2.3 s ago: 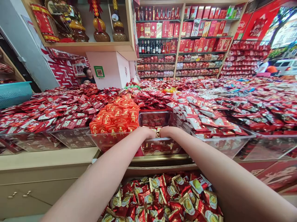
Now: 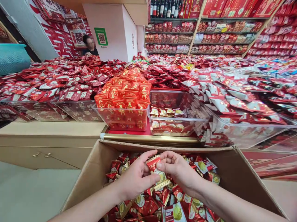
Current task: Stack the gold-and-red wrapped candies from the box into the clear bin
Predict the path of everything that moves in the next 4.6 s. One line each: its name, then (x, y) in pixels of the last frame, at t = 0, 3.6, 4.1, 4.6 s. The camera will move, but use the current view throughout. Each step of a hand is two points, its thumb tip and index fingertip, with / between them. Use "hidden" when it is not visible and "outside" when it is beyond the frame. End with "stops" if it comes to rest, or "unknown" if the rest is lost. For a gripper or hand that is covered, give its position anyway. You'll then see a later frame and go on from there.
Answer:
left hand: (160, 177)/(158, 154) (151, 166)/(151, 158) (148, 153)/(146, 158) (144, 150)/(150, 156)

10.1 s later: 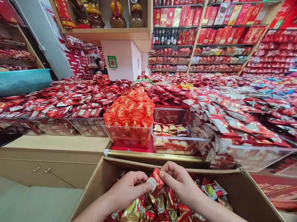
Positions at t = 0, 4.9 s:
left hand: (154, 185)/(152, 191) (150, 171)/(146, 183)

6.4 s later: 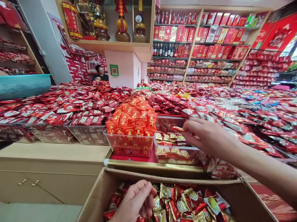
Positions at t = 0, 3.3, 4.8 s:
gold-and-red wrapped candy: hidden (165, 209) (166, 203)
left hand: (152, 182)/(155, 195) (162, 202)/(158, 205) (169, 208)/(164, 191)
right hand: (185, 135)/(187, 137) (170, 208)/(168, 215) (174, 200)/(172, 197)

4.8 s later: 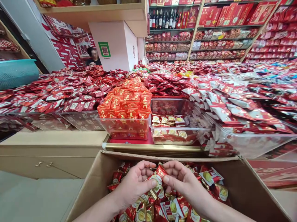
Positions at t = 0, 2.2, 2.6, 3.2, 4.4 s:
gold-and-red wrapped candy: hidden hidden (153, 177) (161, 171) (158, 171)
right hand: (164, 177)/(164, 174) (148, 178)/(152, 181) (155, 190)/(156, 183) (163, 166)/(169, 175) (165, 171)/(170, 174)

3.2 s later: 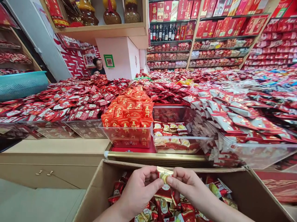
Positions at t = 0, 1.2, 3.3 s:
left hand: (165, 179)/(166, 177) (165, 183)/(160, 168) unknown

